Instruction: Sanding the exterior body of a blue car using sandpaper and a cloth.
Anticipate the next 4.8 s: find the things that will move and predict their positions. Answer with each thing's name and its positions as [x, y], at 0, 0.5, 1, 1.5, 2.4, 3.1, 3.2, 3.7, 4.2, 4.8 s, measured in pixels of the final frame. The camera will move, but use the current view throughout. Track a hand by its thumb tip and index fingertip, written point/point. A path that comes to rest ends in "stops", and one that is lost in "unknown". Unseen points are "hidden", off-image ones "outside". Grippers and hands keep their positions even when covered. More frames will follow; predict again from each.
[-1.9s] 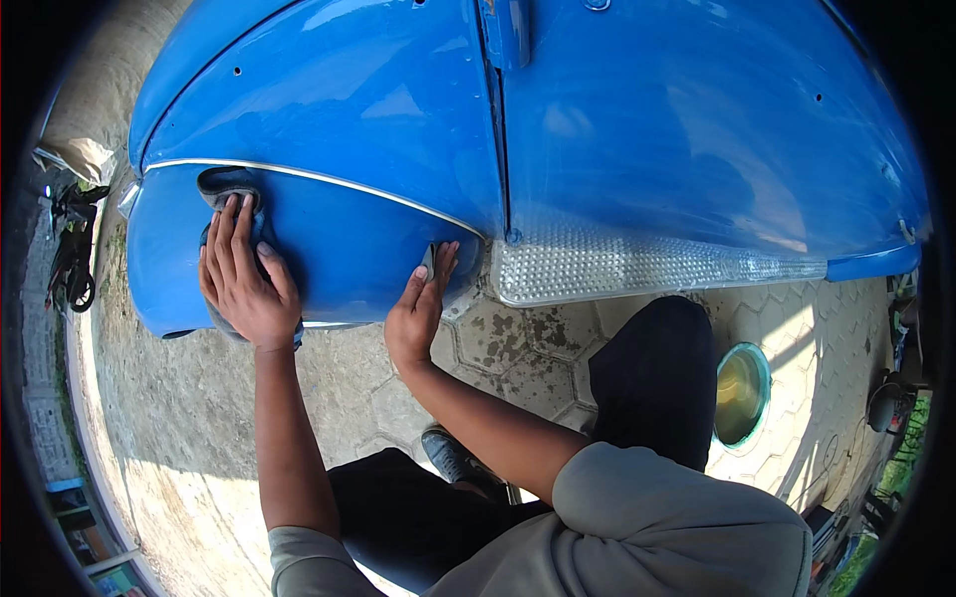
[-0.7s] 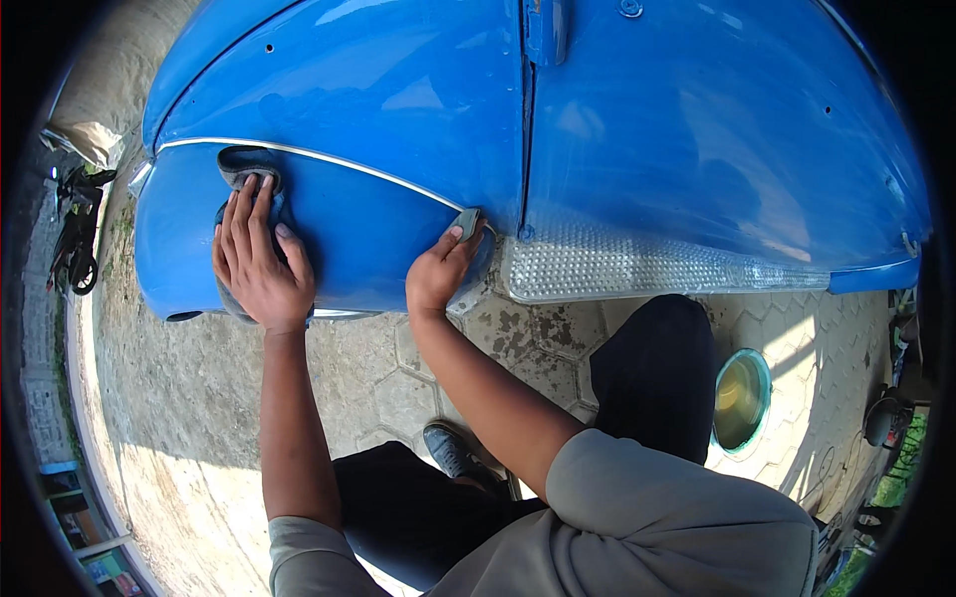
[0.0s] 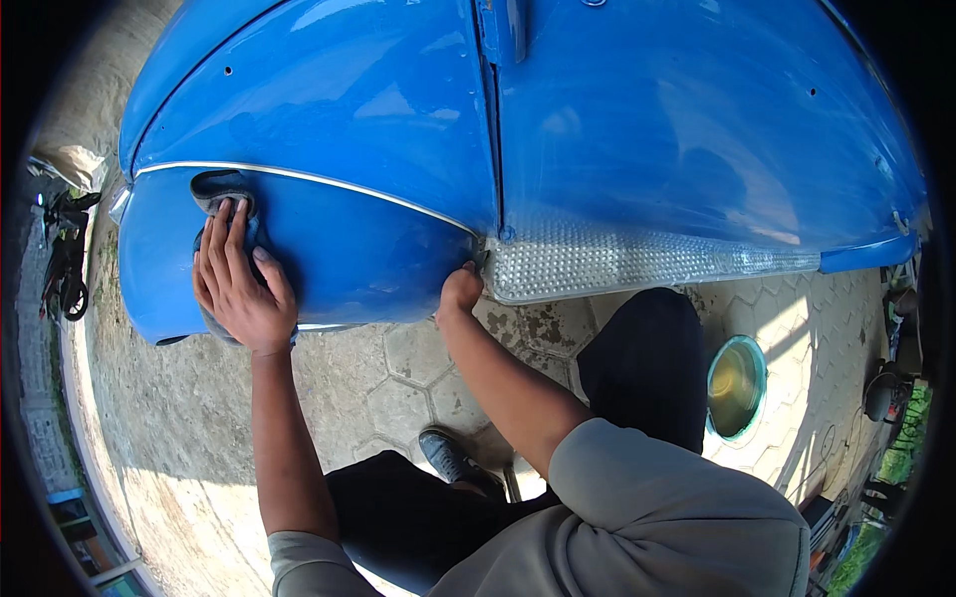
folded grey sandpaper: [478, 260] [482, 249] [479, 249] [455, 280] [476, 272] [450, 282] [452, 281] [470, 276] [478, 259] [468, 247]
right hand: [471, 261]/[458, 258] [476, 247]/[467, 245] [472, 251]/[468, 249] [448, 280]/[455, 273] [470, 272]/[454, 262] [439, 285]/[435, 278] [443, 284]/[442, 276] [459, 278]/[453, 274] [468, 263]/[460, 259] [460, 243]/[469, 237]

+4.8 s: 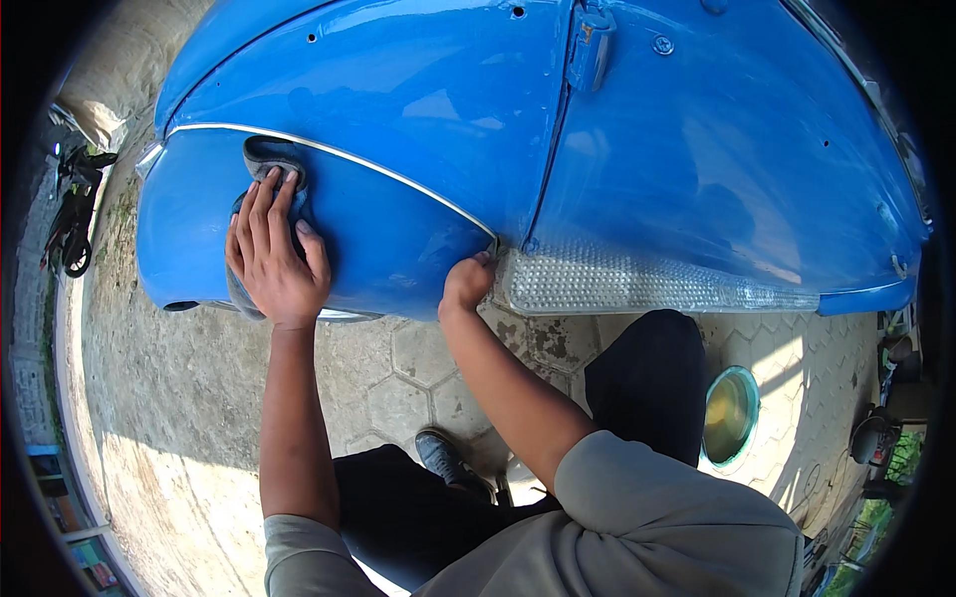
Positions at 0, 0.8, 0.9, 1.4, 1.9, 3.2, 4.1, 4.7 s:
blue and grey microfiber cloth: [278, 212] [278, 211] [278, 211] [256, 208] [222, 218] [181, 345] [245, 317] [253, 328]
folded grey sandpaper: [490, 254] [454, 252] [469, 255] [420, 264] [362, 257] [327, 273] [380, 277] [362, 270]
left hand: [298, 221]/[291, 172] [298, 223]/[289, 173] [297, 224]/[289, 173] [272, 225]/[264, 175] [238, 227]/[213, 187] [144, 355]/[138, 333] [218, 319]/[221, 306] [225, 337]/[233, 321]
right hand: [484, 249]/[491, 245] [440, 265]/[467, 246] [462, 257]/[482, 243] [413, 289]/[421, 240] [385, 280]/[335, 261] [352, 276]/[307, 283] [400, 277]/[353, 283] [387, 269]/[340, 277]

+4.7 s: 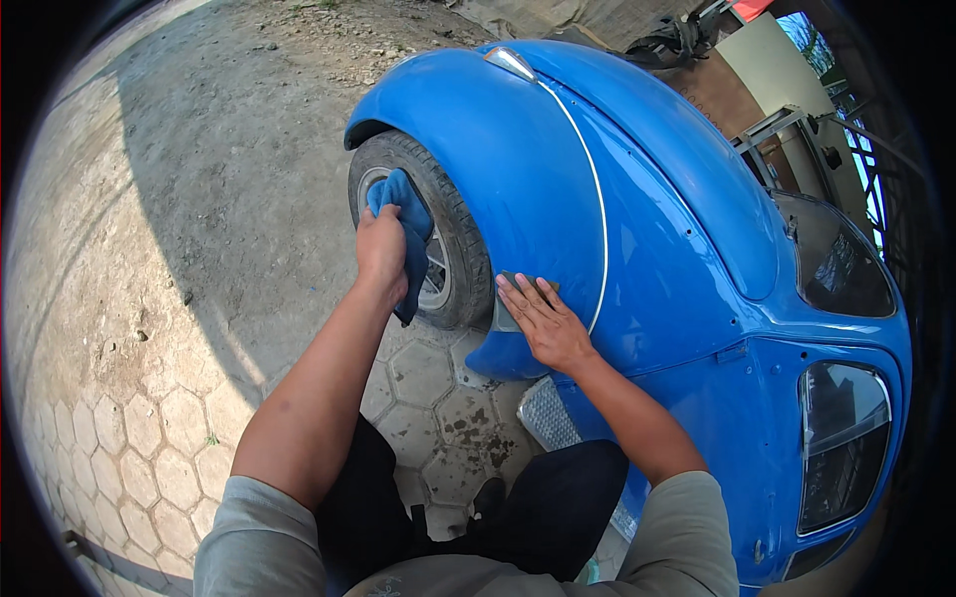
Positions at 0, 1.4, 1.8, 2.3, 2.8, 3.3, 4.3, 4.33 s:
blue and grey microfiber cloth: [406, 230] [427, 216] [431, 238] [424, 239] [425, 240] [421, 238] [511, 432] [516, 439]
folded grey sandpaper: [518, 303] [508, 331] [495, 355] [495, 352] [501, 339] [493, 343] [565, 413] [566, 411]
left hand: [391, 206]/[390, 202] [423, 205]/[422, 193] [424, 206]/[417, 194] [414, 203]/[413, 193] [421, 206]/[415, 197] [416, 210]/[420, 206] [568, 404]/[551, 407] [570, 401]/[555, 406]
right hand: [529, 320]/[504, 289] [519, 341]/[498, 313] [511, 364]/[491, 339] [504, 359]/[488, 333] [505, 351]/[494, 321] [500, 356]/[489, 325] [579, 389]/[560, 376] [581, 390]/[561, 375]

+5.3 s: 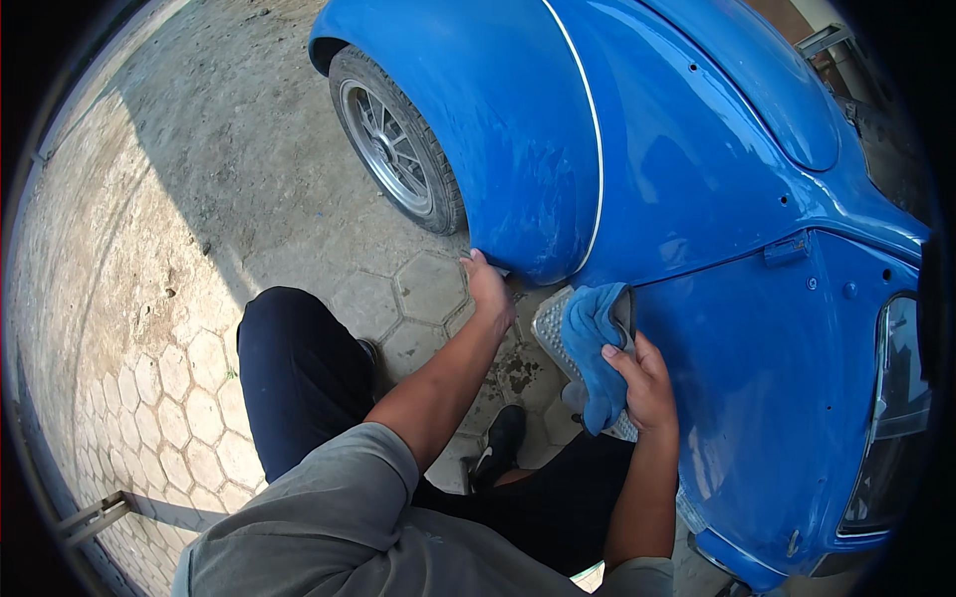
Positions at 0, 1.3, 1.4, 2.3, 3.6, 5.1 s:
blue and grey microfiber cloth: [599, 351] [600, 339] [599, 338] [616, 340] [623, 341] [624, 332]
folded grey sandpaper: [493, 270] hidden hidden [477, 285] hidden [476, 287]
left hand: [473, 249]/[466, 252] [474, 255]/[482, 244] [474, 263]/[472, 254] [478, 262]/[488, 251] [500, 265]/[510, 253] [497, 279]/[500, 271]
right hand: [604, 348]/[597, 323] [609, 339]/[601, 316] [608, 340]/[600, 316] [626, 342]/[616, 316] [635, 345]/[626, 319] [632, 335]/[623, 307]

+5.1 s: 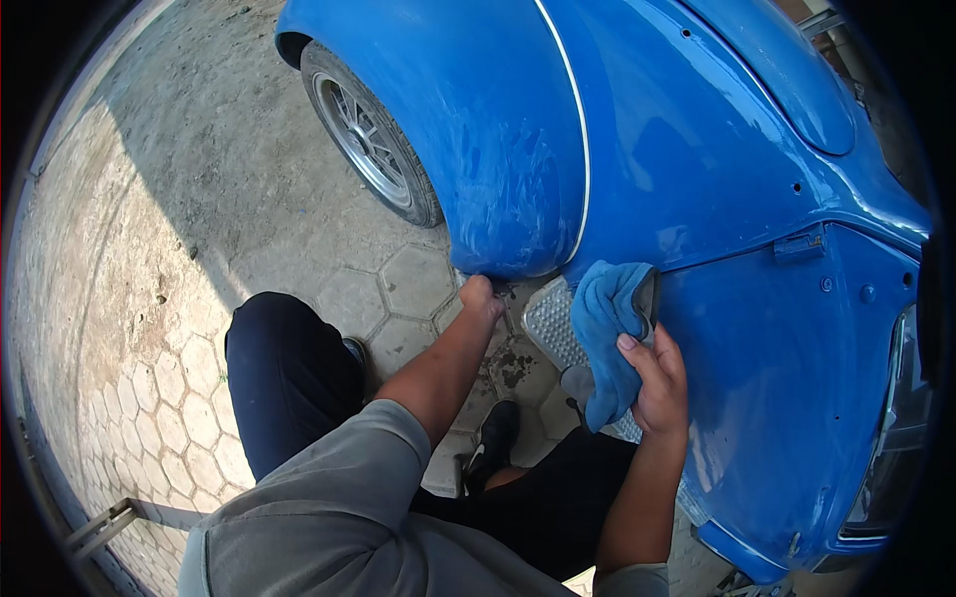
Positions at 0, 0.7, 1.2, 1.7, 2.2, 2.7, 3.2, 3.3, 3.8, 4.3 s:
blue and grey microfiber cloth: [614, 333] [625, 336] [615, 325] [626, 328] [638, 329] [655, 336] [642, 327] [645, 329] [614, 329] [506, 366]
folded grey sandpaper: [465, 279] [511, 263] [502, 265] [533, 169] [504, 227] [520, 245] [506, 275] [512, 259] [516, 253] [520, 247]
left hand: [486, 270]/[490, 261] [493, 241]/[508, 228] [485, 238]/[500, 229] [508, 185]/[569, 168] [501, 266]/[546, 247] [494, 248]/[544, 243] [485, 286]/[522, 277] [485, 267]/[531, 261] [504, 261]/[540, 256] [494, 250]/[544, 244]
right hand: [622, 336]/[613, 305] [634, 339]/[625, 310] [625, 322]/[617, 295] [635, 330]/[623, 303] [649, 344]/[637, 306] [663, 353]/[654, 311] [650, 337]/[640, 302] [653, 343]/[642, 306] [608, 348]/[601, 309] [519, 403]/[525, 369]

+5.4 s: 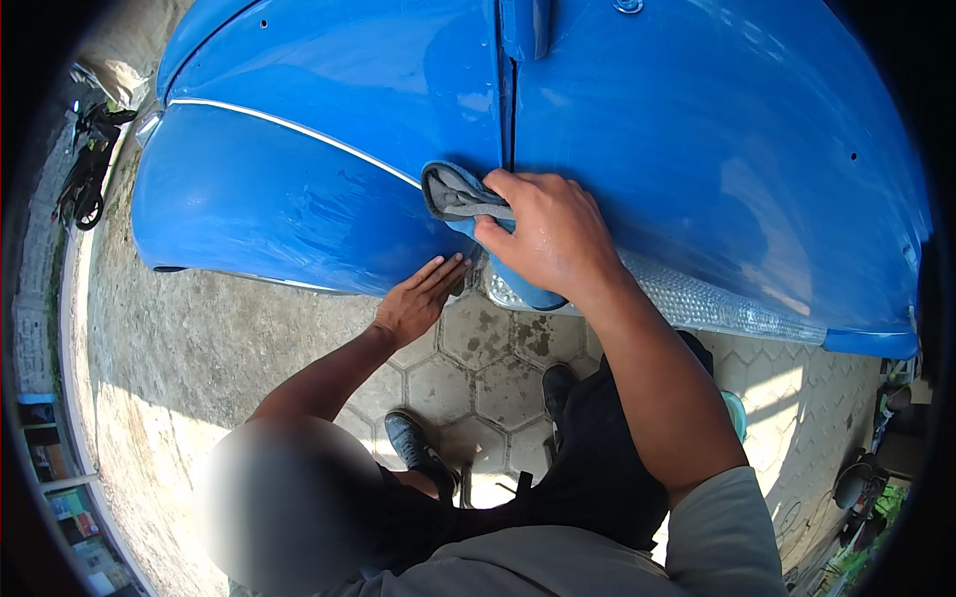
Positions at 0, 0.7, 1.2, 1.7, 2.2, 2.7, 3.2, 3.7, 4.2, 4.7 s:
blue and grey microfiber cloth: [478, 219] [482, 198] [476, 193] [476, 197] [502, 209] [502, 207] [495, 203] [492, 208] stops
folded grey sandpaper: [453, 279] [459, 277] [462, 279] [376, 344] [433, 291] [446, 284] [449, 286] [425, 290] stops
left hand: [439, 296]/[461, 267] [441, 292]/[464, 264] [451, 294]/[465, 268] [374, 354]/[395, 338] [418, 288]/[419, 280] [425, 274]/[423, 258] [426, 271]/[430, 256] [405, 270]/[416, 258] [405, 272]/[416, 261] [400, 275]/[411, 264]
right hand: [483, 219]/[493, 187] [486, 184]/[510, 161] [480, 183]/[507, 164] [480, 183]/[503, 157] [497, 175]/[521, 165] [496, 184]/[519, 177] [494, 185]/[516, 167] [492, 180]/[518, 172] stops

